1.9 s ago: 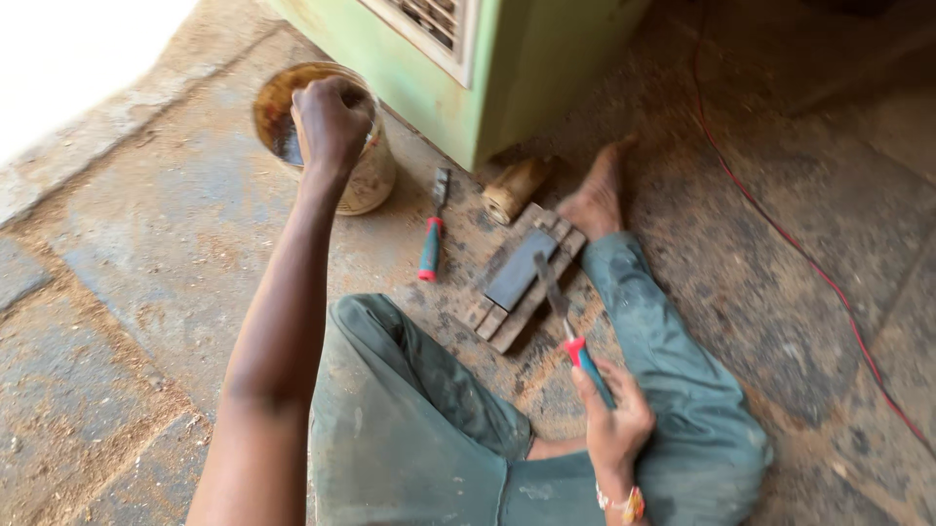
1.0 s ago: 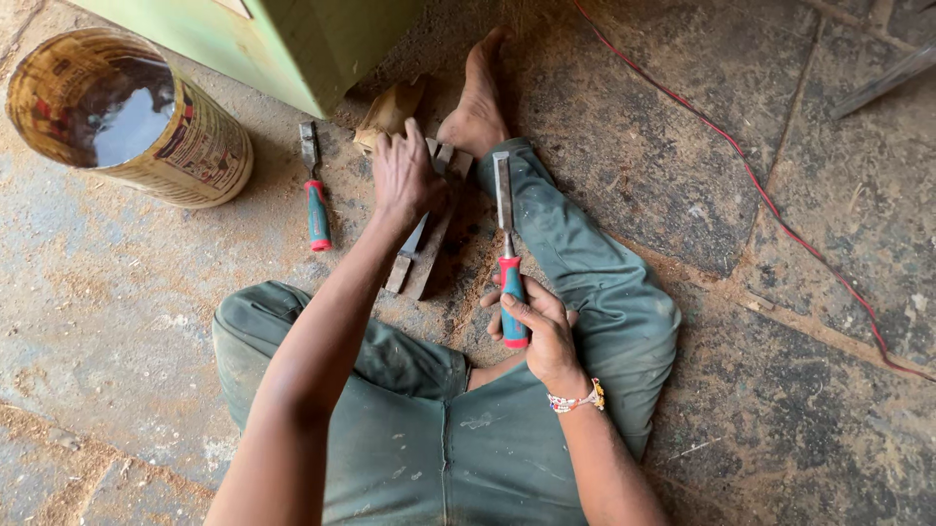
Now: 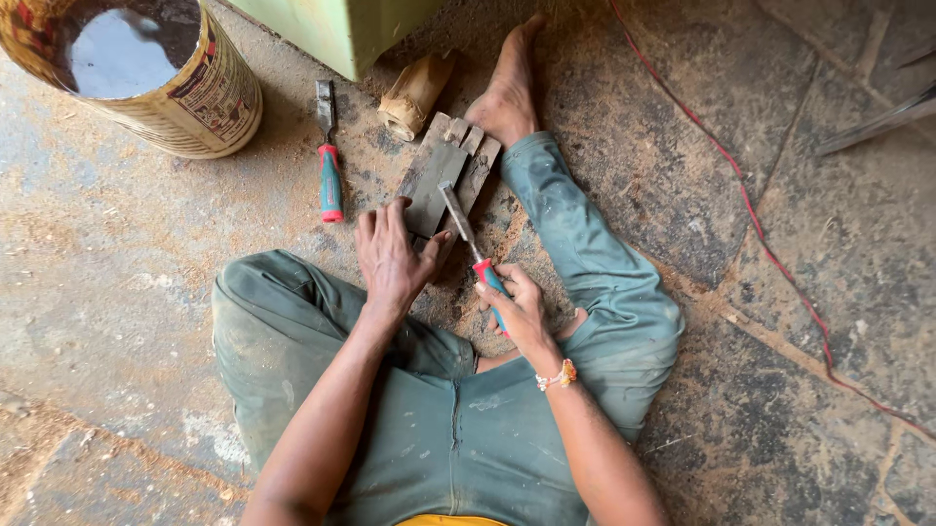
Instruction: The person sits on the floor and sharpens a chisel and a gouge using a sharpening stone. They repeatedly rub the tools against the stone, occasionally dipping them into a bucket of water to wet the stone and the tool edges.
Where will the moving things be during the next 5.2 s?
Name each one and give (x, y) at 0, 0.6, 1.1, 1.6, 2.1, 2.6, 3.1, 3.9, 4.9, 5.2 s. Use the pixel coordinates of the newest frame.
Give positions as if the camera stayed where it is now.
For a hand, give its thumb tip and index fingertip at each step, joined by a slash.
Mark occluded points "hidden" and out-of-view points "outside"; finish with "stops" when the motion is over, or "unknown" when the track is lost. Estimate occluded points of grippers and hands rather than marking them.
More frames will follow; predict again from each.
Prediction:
chisel with teal and red handle: (478, 259) (467, 234) (459, 198) (454, 209) (446, 212) (454, 205) (460, 206) (429, 288) (431, 275) (465, 190)
left hand: (439, 238)/(402, 199) (453, 260)/(446, 190) (461, 230)/(450, 167) (450, 229)/(440, 175) (445, 235)/(428, 177) (455, 225)/(447, 169) (455, 229)/(455, 167) (409, 314)/(419, 236) (429, 306)/(423, 229) (455, 222)/(453, 151)
right hand: (480, 287)/(486, 277) (459, 238)/(467, 203) (466, 200)/(458, 173) (463, 208)/(451, 184) (458, 207)/(444, 185) (466, 210)/(458, 183) (467, 211)/(463, 174) (437, 288)/(432, 251) (444, 273)/(433, 237) (471, 198)/(462, 168)

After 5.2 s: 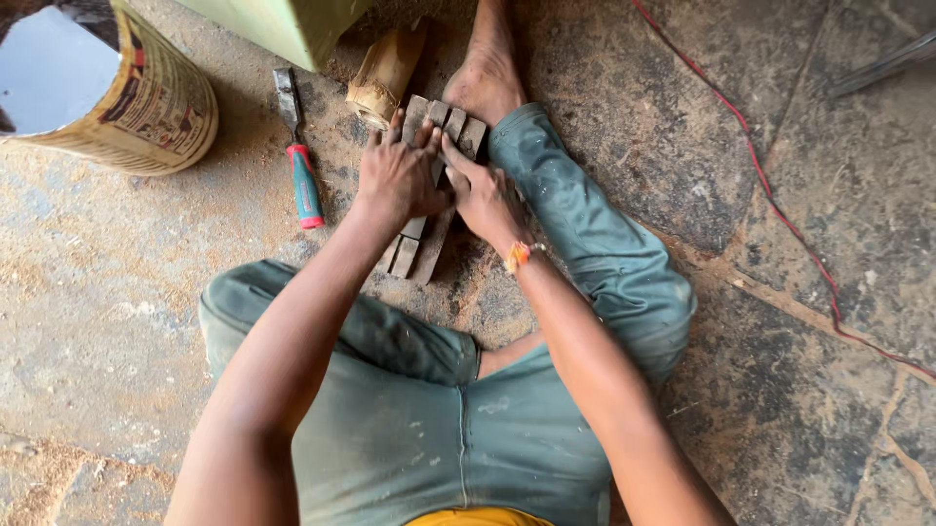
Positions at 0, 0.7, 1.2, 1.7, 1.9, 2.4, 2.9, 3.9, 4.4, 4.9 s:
chisel with teal and red handle: (450, 172) (498, 171) (515, 231) (491, 232) (488, 230) (512, 207) (519, 182) (511, 186) (512, 191) (522, 171)
grey rectangular sharpening stone: (426, 190) (421, 186) (435, 143) (417, 193) (416, 184) (420, 176) stops
left hand: (443, 209)/(433, 130) (428, 117)/(413, 71) (437, 146)/(382, 75) (422, 244)/(377, 206) (424, 227)/(376, 188) (482, 256)/(454, 182) (493, 222)/(459, 144) (477, 228)/(453, 151) (478, 229)/(457, 150) (470, 193)/(468, 120)
right hand: (458, 182)/(445, 149) (484, 147)/(504, 118) (509, 196)/(508, 189) (473, 221)/(481, 204) (468, 223)/(473, 208) (470, 197)/(472, 191) (483, 167)/(484, 168) (473, 168)/(482, 175) (476, 174)/(477, 178) (482, 150)/(487, 143)

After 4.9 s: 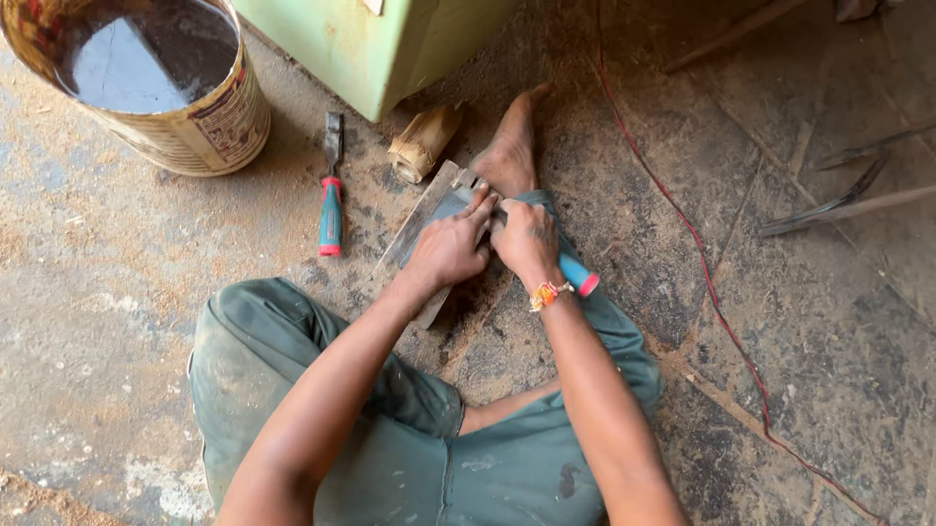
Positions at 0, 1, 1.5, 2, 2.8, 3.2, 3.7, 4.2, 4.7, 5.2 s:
chisel with teal and red handle: (526, 241) (490, 324) (490, 318) (515, 316) (489, 308) (465, 283) (432, 311) stops
left hand: (479, 251)/(488, 190) (448, 258)/(430, 231) (431, 226)/(420, 215) (453, 213)/(430, 145) (418, 289)/(388, 247) (438, 291)/(422, 237) (436, 331)/(430, 263) (430, 337)/(424, 268) (424, 334)/(420, 267) (416, 331)/(416, 267)
right hand: (494, 217)/(499, 213) (465, 302)/(477, 282) (470, 304)/(485, 285) (528, 297)/(514, 300) (498, 284)/(489, 285) (456, 265)/(462, 253) (444, 301)/(434, 278) (442, 305)/(432, 278) (438, 309)/(431, 280) (433, 304)/(427, 272)

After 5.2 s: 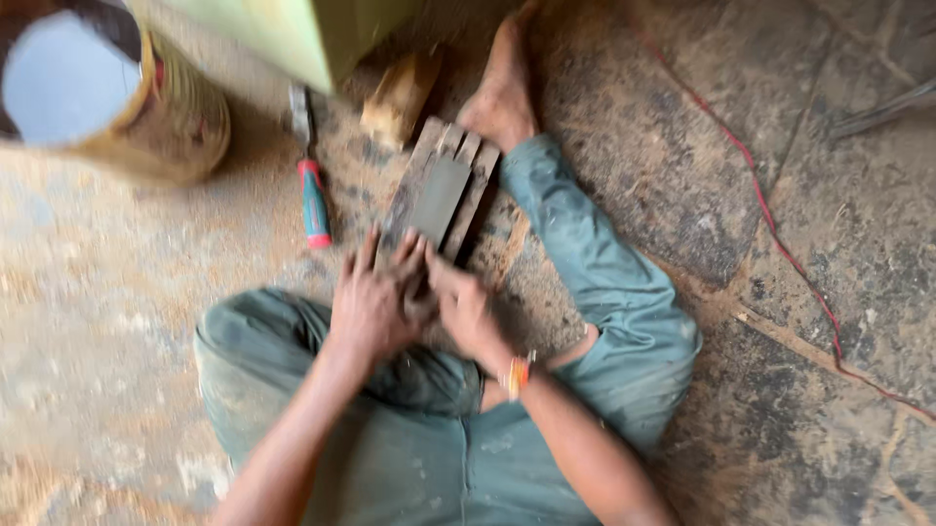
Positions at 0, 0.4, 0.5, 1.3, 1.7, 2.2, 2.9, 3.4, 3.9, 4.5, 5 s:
chisel with teal and red handle: (434, 283) (511, 202) (506, 215) (503, 262) (530, 216) (526, 222) (495, 194) (471, 218) (474, 203) (450, 245) (506, 188)
left hand: (428, 309)/(418, 242) (466, 186)/(462, 126) (454, 214)/(449, 160) (469, 297)/(449, 224) (485, 251)/(465, 183) (485, 258)/(461, 190) (481, 248)/(470, 190) (468, 265)/(447, 193) (460, 224)/(462, 156) (452, 265)/(440, 201) (406, 139)/(411, 92)
right hand: (441, 278)/(430, 246) (490, 186)/(503, 174) (493, 195)/(499, 190) (463, 241)/(461, 223) (487, 187)/(497, 198) (480, 202)/(475, 193) (496, 194)/(501, 195) (476, 227)/(468, 200) (480, 201)/(473, 169) (458, 243)/(447, 216) (488, 180)/(494, 153)

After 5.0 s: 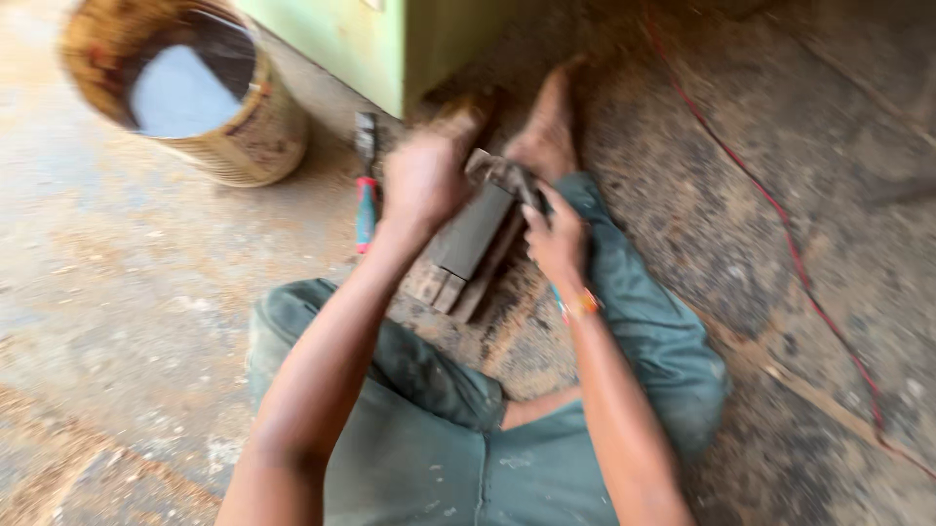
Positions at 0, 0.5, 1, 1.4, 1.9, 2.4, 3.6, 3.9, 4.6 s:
chisel with teal and red handle: (543, 219) (512, 300) (506, 301) (503, 309) (501, 318) (509, 326) stops
left hand: (458, 165)/(468, 125) (221, 87)/(203, 60) (471, 274)/(485, 265) (472, 257)/(464, 244) (462, 262)/(462, 274) (465, 268)/(466, 281) (463, 282)/(472, 289) stops
right hand: (526, 210)/(534, 186) (496, 279)/(500, 254) (487, 281)/(491, 259) (488, 304)/(492, 280) (487, 319)/(491, 294) (492, 321)/(493, 297) stops

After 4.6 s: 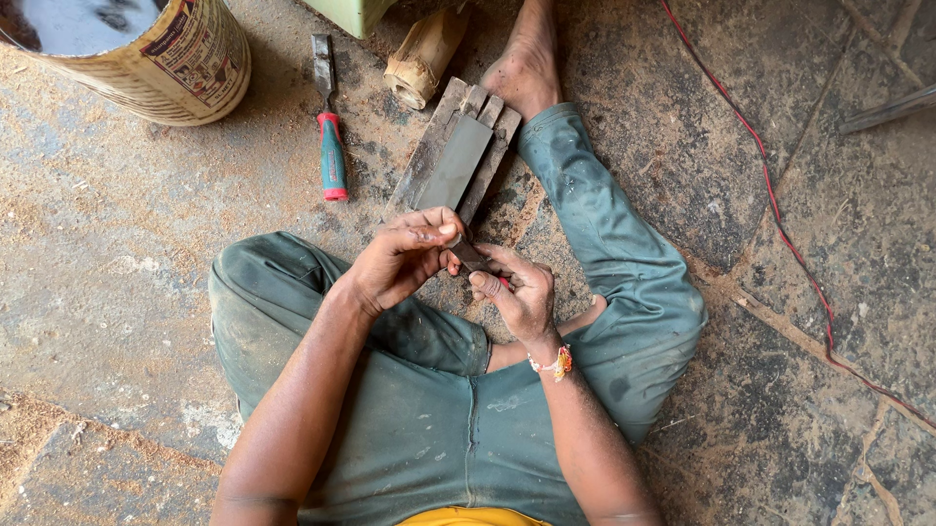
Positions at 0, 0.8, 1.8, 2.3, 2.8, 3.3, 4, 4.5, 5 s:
chisel with teal and red handle: (494, 278) (493, 269) (474, 196) (476, 197) (481, 189) (479, 184) (449, 245) (447, 247) (444, 256)
left hand: (445, 226)/(456, 234) (456, 236)/(461, 215) (456, 230)/(468, 165) (471, 221)/(480, 158) (472, 219)/(485, 148) (475, 209)/(471, 147) (463, 259)/(445, 185) (445, 274)/(442, 198) (432, 284)/(438, 205)
right hand: (476, 275)/(478, 249) (479, 264)/(483, 242) (478, 208)/(470, 180) (487, 213)/(482, 179) (491, 206)/(485, 168) (491, 187)/(484, 152) (466, 241)/(443, 207) (460, 242)/(450, 202) (465, 258)/(447, 220)

